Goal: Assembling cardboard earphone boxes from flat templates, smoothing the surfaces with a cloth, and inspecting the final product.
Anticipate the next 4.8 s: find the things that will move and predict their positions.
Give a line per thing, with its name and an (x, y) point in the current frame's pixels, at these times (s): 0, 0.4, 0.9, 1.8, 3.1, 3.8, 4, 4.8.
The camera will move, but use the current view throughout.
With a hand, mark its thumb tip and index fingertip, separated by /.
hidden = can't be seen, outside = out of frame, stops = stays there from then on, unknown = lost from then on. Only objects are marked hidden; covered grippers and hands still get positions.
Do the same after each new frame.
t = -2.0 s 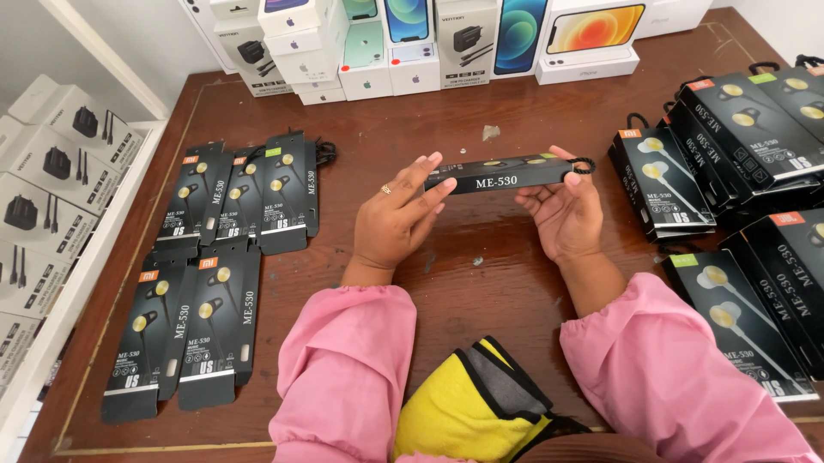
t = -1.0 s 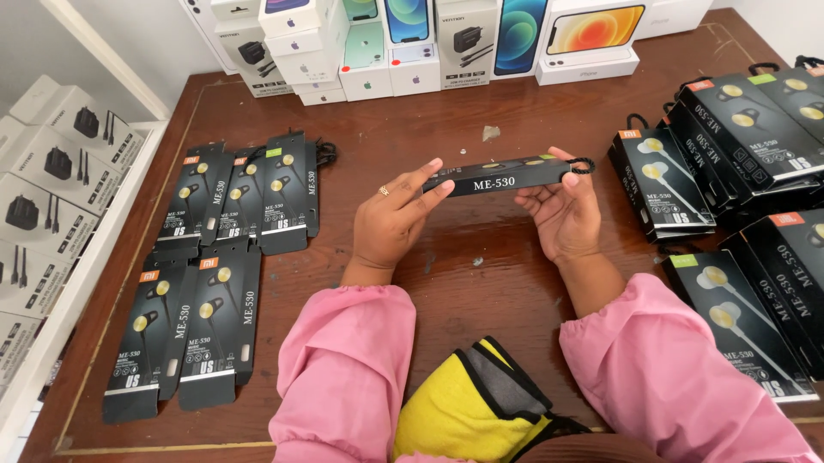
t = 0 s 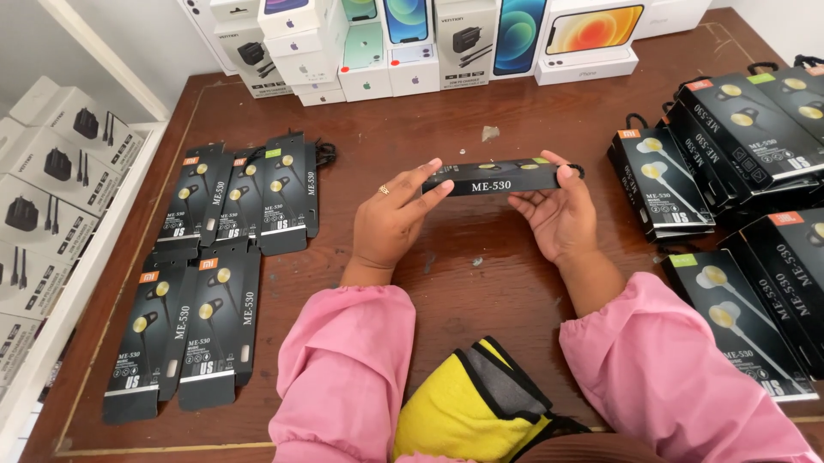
black ME-530 earphone box with green label: (492, 177) (497, 178) (496, 174) (495, 195) (479, 176) stops
black braided cord handle: (577, 170) (587, 171) (585, 174) (580, 173) (562, 166) (565, 163) (564, 162) (558, 169)
left hand: (426, 193)/(453, 186) (438, 206)/(458, 207) (444, 201)/(450, 205) (434, 203)/(436, 181) (414, 183)/(411, 169) (424, 189)/(414, 164) stops
right hand: (569, 167)/(547, 154) (566, 189)/(561, 141) (557, 198)/(567, 143) (555, 194)/(559, 143) (539, 172)/(544, 169) (541, 177)/(545, 165) stops

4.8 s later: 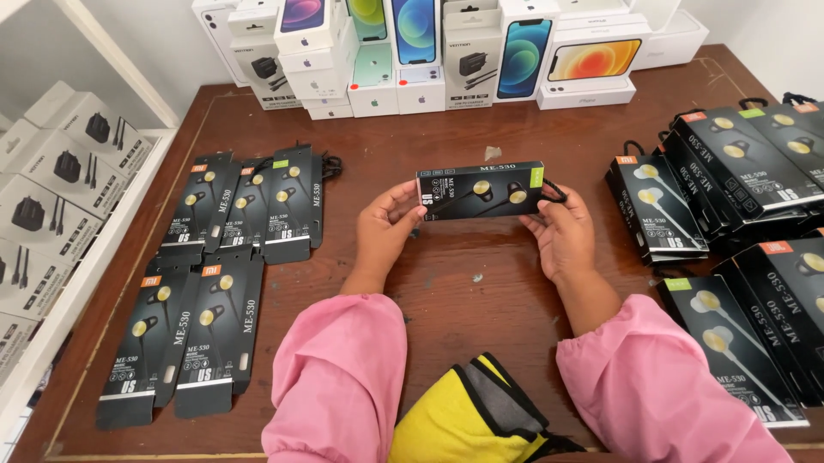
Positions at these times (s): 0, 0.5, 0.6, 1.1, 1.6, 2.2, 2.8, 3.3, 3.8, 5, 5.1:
black ME-530 earphone box with green label: (480, 192) (480, 194) (480, 194) (483, 196) (487, 199) (493, 201) (503, 205) (505, 210) (489, 180) (483, 197) (485, 196)
black braided cord handle: (558, 193) hidden hidden hidden hidden hidden (560, 154) (545, 146) (497, 100) (484, 134) (487, 132)
left hand: (425, 209)/(415, 179) (421, 212)/(411, 182) (421, 212)/(411, 184) (422, 212)/(416, 187) (430, 215)/(423, 189) (432, 221)/(427, 185) (466, 264)/(458, 196) (458, 238)/(459, 214) (459, 237)/(456, 206) stops
right hand: (541, 203)/(545, 189) (550, 194)/(544, 189) (551, 193)/(545, 191) (550, 193)/(547, 191) (554, 195)/(551, 186) (561, 195)/(556, 177) (563, 190)/(588, 171) (558, 189)/(571, 164) (503, 214)/(507, 183) (498, 226)/(499, 200) (498, 224)/(501, 199)

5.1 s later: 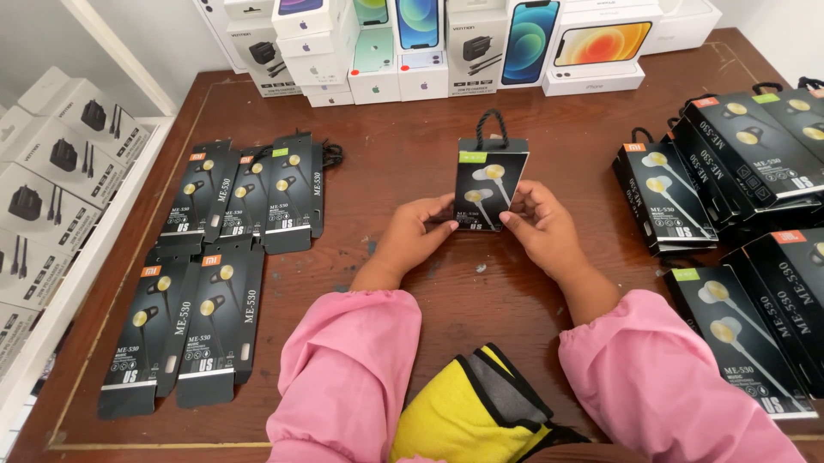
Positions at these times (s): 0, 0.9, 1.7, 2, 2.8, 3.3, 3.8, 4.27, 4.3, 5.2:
black ME-530 earphone box with green label: (489, 185) (471, 189) (446, 200) (447, 203) (452, 204) (459, 197) (492, 194) (490, 191) (490, 189) (488, 173)
black braided cord handle: (492, 118) (523, 163) (522, 196) (523, 200) (536, 208) (525, 176) (519, 185) (508, 187) (508, 185) (486, 173)
left hand: (461, 222)/(462, 194) (472, 214)/(458, 155) (495, 223)/(491, 172) (491, 227)/(493, 178) (494, 228)/(502, 186) (501, 223)/(474, 167) (499, 219)/(486, 214) (499, 217)/(494, 212) (498, 216)/(495, 211) (488, 199)/(484, 197)
right hand: (502, 214)/(506, 188) (525, 208)/(532, 169) (512, 210)/(515, 184) (504, 215)/(513, 180) (534, 215)/(532, 164) (519, 205)/(546, 158) (542, 189)/(573, 157) (531, 191)/(565, 161) (531, 190)/(566, 161) (496, 205)/(505, 203)

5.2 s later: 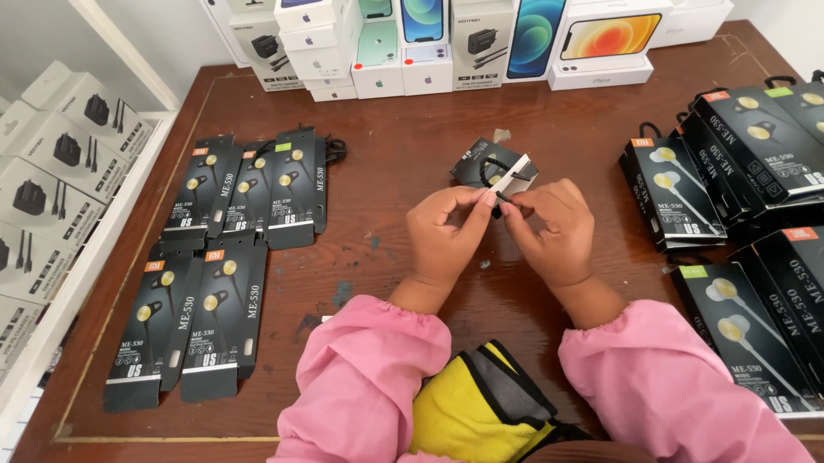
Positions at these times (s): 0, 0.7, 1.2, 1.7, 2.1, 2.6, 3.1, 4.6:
left hand: (493, 196)/(488, 194) (496, 197)/(491, 196) (493, 196)/(489, 199) (492, 197)/(488, 198) (496, 199)/(490, 201) (498, 201)/(494, 204) (495, 198)/(490, 199) (523, 218)/(493, 197)

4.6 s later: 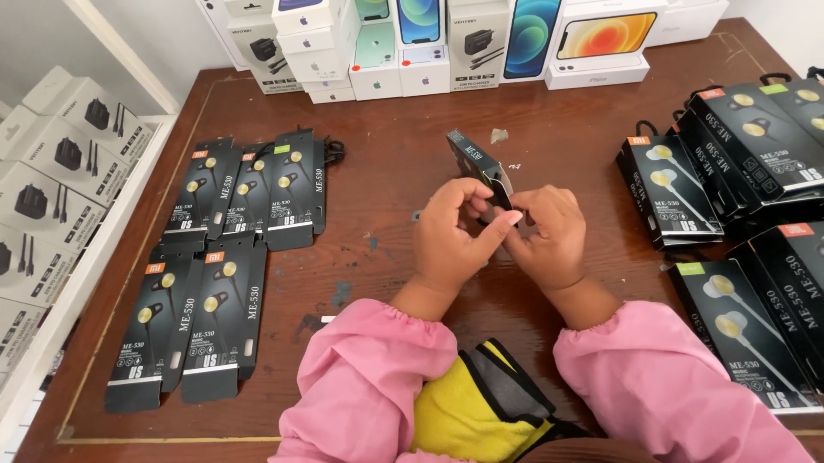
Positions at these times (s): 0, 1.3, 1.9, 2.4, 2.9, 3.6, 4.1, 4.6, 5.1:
black ME-530 earphone box with green label: (479, 165) (509, 174) (500, 167) (497, 166) (502, 165) (506, 166) (518, 177) (506, 176) (494, 179)
black braided cord handle: hidden (477, 173) (507, 189) (472, 182) (473, 178) (469, 196) (467, 206) (474, 180) (371, 158)
left hand: (519, 215)/(490, 195) (479, 192)/(489, 176) (485, 197)/(494, 181) (486, 201)/(495, 186) (490, 200)/(496, 184) (506, 215)/(506, 189) (479, 202)/(481, 186) (487, 197)/(489, 186) (370, 164)/(367, 152)
right hand: (499, 208)/(508, 206) (504, 193)/(507, 189) (512, 191)/(516, 194) (507, 189)/(508, 197) (510, 192)/(517, 185) (521, 194)/(520, 187) (511, 198)/(541, 152) (530, 200)/(524, 172) (504, 214)/(489, 191)

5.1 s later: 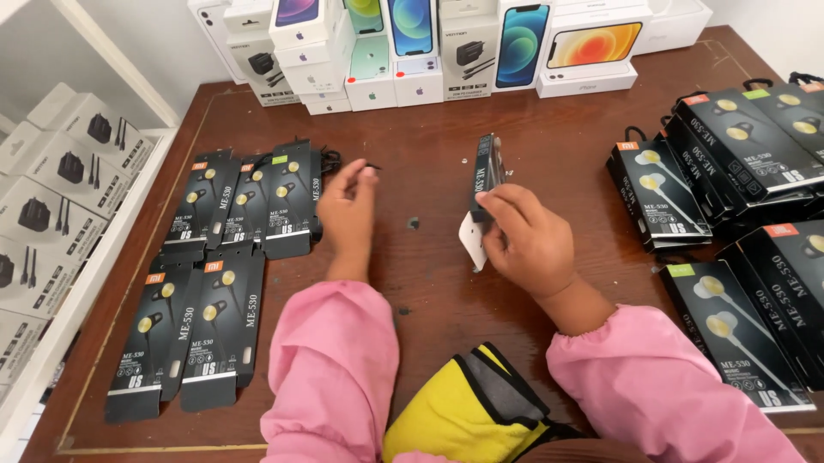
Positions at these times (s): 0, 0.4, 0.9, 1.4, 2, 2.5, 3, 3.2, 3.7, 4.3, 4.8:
black ME-530 earphone box with green label: (485, 186) (479, 183) (468, 183) (489, 175) (507, 175) (469, 181) (455, 183) (450, 181) (451, 181) (451, 160) (461, 140)
black braided cord handle: (366, 168) (334, 160) stops
left hand: (366, 174)/(362, 163) (381, 177)/(353, 149) (456, 186)/(460, 174) (469, 189)/(474, 155) (496, 204)/(472, 140) (494, 206)/(472, 142) (479, 219)/(493, 167) (467, 224)/(496, 177) (464, 219)/(505, 181) (454, 213)/(494, 171) (480, 204)/(427, 156)
right hand: (496, 221)/(481, 199) (497, 220)/(473, 203) (476, 238)/(458, 229) (481, 224)/(473, 205) (518, 197)/(553, 168) (505, 223)/(511, 183) (490, 212)/(503, 187) (489, 219)/(498, 200) (504, 220)/(502, 202) (516, 209)/(509, 181) (507, 210)/(511, 165)

